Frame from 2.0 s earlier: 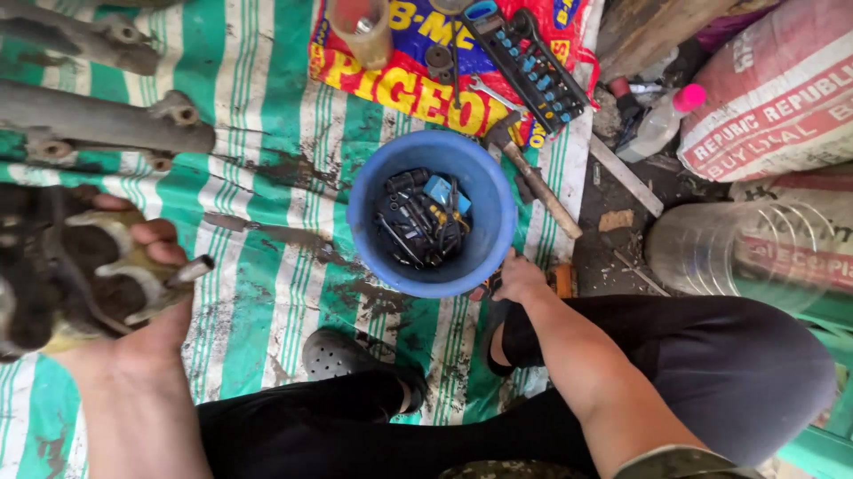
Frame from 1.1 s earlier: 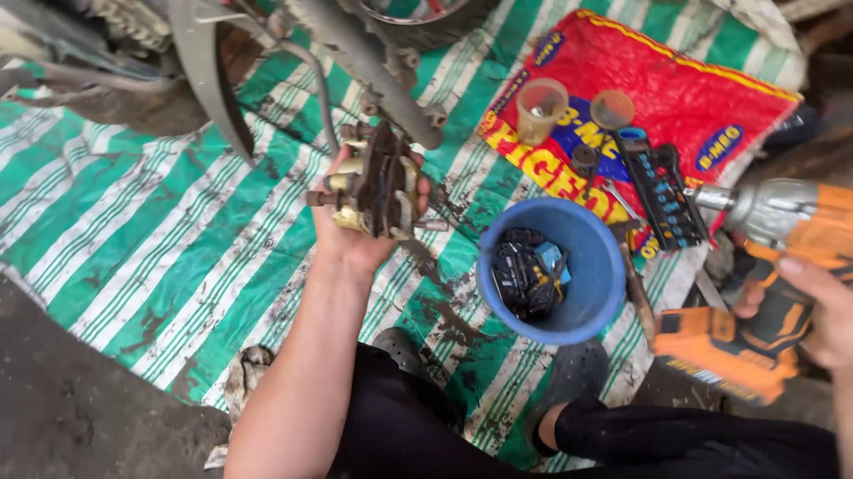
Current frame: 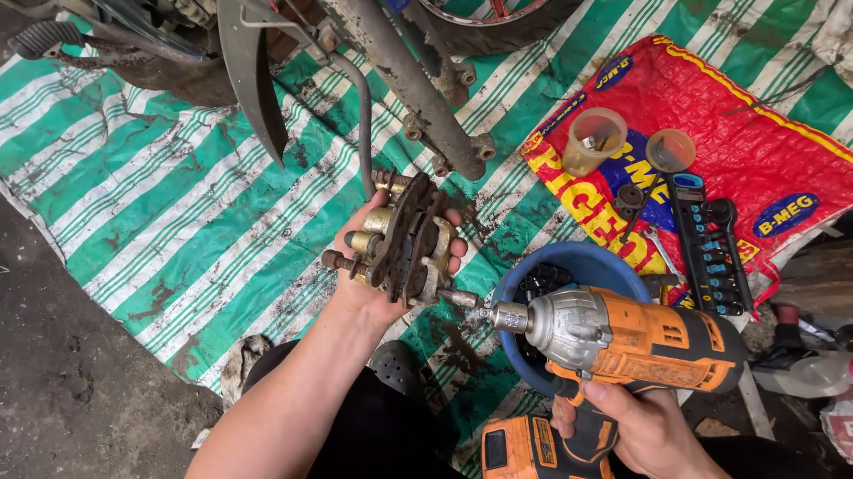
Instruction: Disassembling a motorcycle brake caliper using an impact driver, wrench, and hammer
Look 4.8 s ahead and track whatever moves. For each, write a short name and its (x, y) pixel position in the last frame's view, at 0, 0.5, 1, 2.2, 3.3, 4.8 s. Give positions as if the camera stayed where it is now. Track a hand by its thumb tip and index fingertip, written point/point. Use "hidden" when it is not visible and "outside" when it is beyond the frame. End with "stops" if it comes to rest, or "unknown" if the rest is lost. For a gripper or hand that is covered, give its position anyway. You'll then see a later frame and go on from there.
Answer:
gold motorcycle brake caliper: (403, 242) (419, 244) (416, 244) (417, 228) (417, 235) (410, 241)
orange cordless impact driver: (624, 359) (625, 354) (617, 355) (587, 341) (579, 356) (578, 367)
left hand: (381, 190)/(434, 193) (395, 195)/(448, 198) (389, 199)/(444, 199) (341, 199)/(396, 178) (388, 233)/(396, 207) (372, 251)/(387, 216)
right hand: (595, 388)/(574, 362) (596, 381)/(574, 363) (587, 380)/(559, 364) (569, 357)/(541, 350) (555, 366)/(539, 335) (554, 379)/(533, 333)

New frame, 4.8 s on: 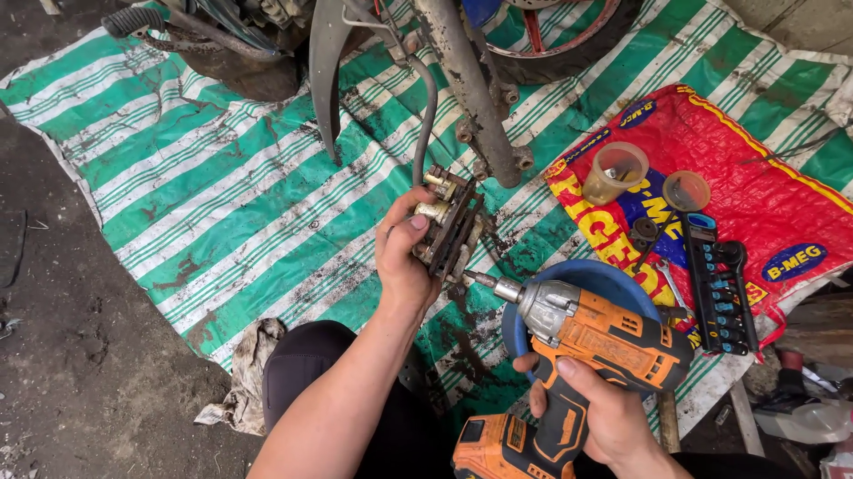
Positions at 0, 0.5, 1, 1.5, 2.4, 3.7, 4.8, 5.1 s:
left hand: (416, 227)/(432, 198) (415, 227)/(432, 193) (421, 234)/(438, 191) (423, 233)/(437, 192) (420, 234)/(439, 194) (414, 239)/(437, 199) (414, 241)/(435, 199) (417, 245)/(439, 203)
right hand: (566, 365)/(548, 324) (565, 385)/(531, 339) (566, 388)/(529, 343) (571, 359)/(551, 325) (570, 382)/(537, 368) (570, 384)/(532, 370) (571, 364)/(529, 367) (572, 377)/(526, 366)

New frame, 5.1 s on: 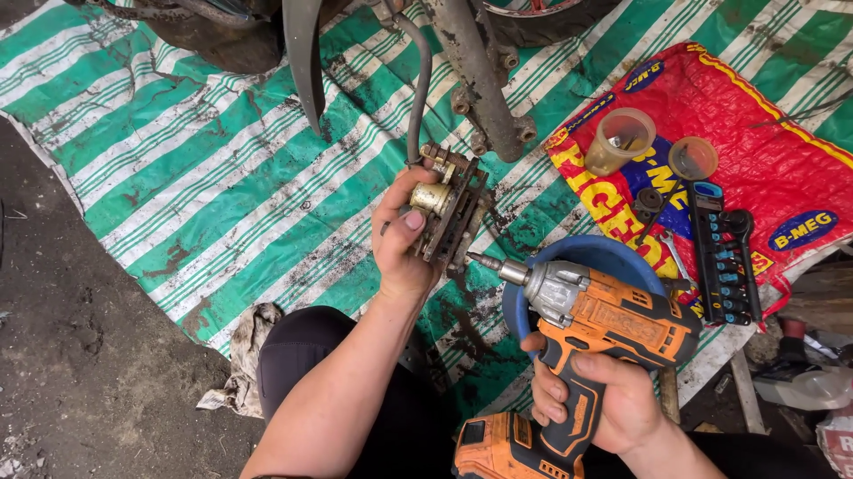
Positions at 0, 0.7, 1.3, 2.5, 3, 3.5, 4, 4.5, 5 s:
gold motorcycle brake caliper: (452, 206) (447, 209) (445, 210) (440, 204) (433, 205) (435, 205) (436, 207) (398, 201) (402, 198)
orange cordless impact driver: (601, 338) (601, 336) (590, 338) (601, 343) (615, 359) (617, 359) (620, 364) (647, 376) (653, 367)
left hand: (413, 225)/(435, 178) (412, 225)/(431, 180) (414, 229)/(432, 185) (394, 218)/(421, 172) (378, 210)/(416, 169) (383, 212)/(418, 170) (384, 211)/(418, 170) (336, 189)/(395, 144) (336, 187)/(399, 142)
right hand: (579, 356)/(531, 345) (575, 363)/(536, 352) (578, 362)/(545, 360) (577, 371)/(536, 361) (570, 388)/(536, 368) (573, 386)/(541, 370) (572, 392)/(543, 367) (608, 416)/(562, 384) (622, 413)/(566, 383)

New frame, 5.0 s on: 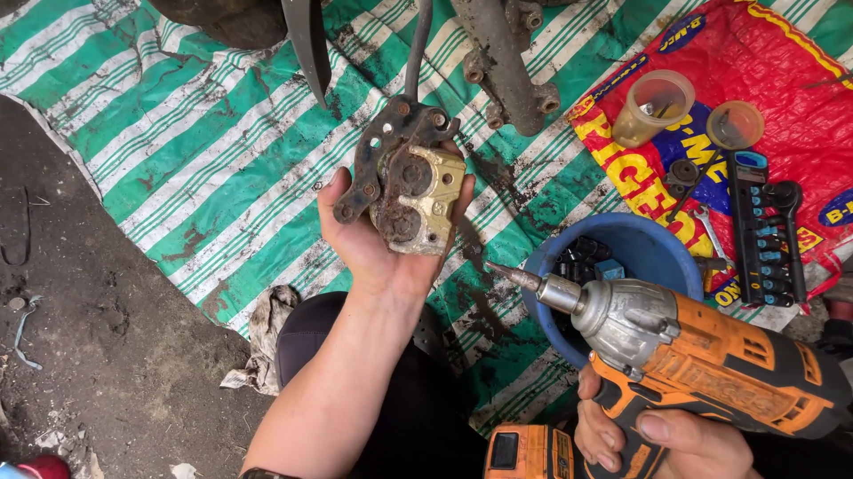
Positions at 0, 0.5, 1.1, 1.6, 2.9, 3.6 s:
gold motorcycle brake caliper: (411, 180) (424, 181) (436, 186) (439, 189) (413, 185) (434, 205)
orange cordless impact driver: (686, 371) (699, 370) (660, 341) (656, 330) (677, 337) (669, 339)
left hand: (338, 169)/(407, 117) (350, 174)/(411, 127) (365, 178)/(423, 136) (368, 182)/(425, 143) (338, 171)/(407, 119) (358, 193)/(426, 147)
right hand: (650, 420)/(587, 382) (680, 430)/(607, 396) (685, 406)/(639, 414) (689, 395)/(646, 403) (693, 407)/(636, 408) (654, 391)/(590, 368)

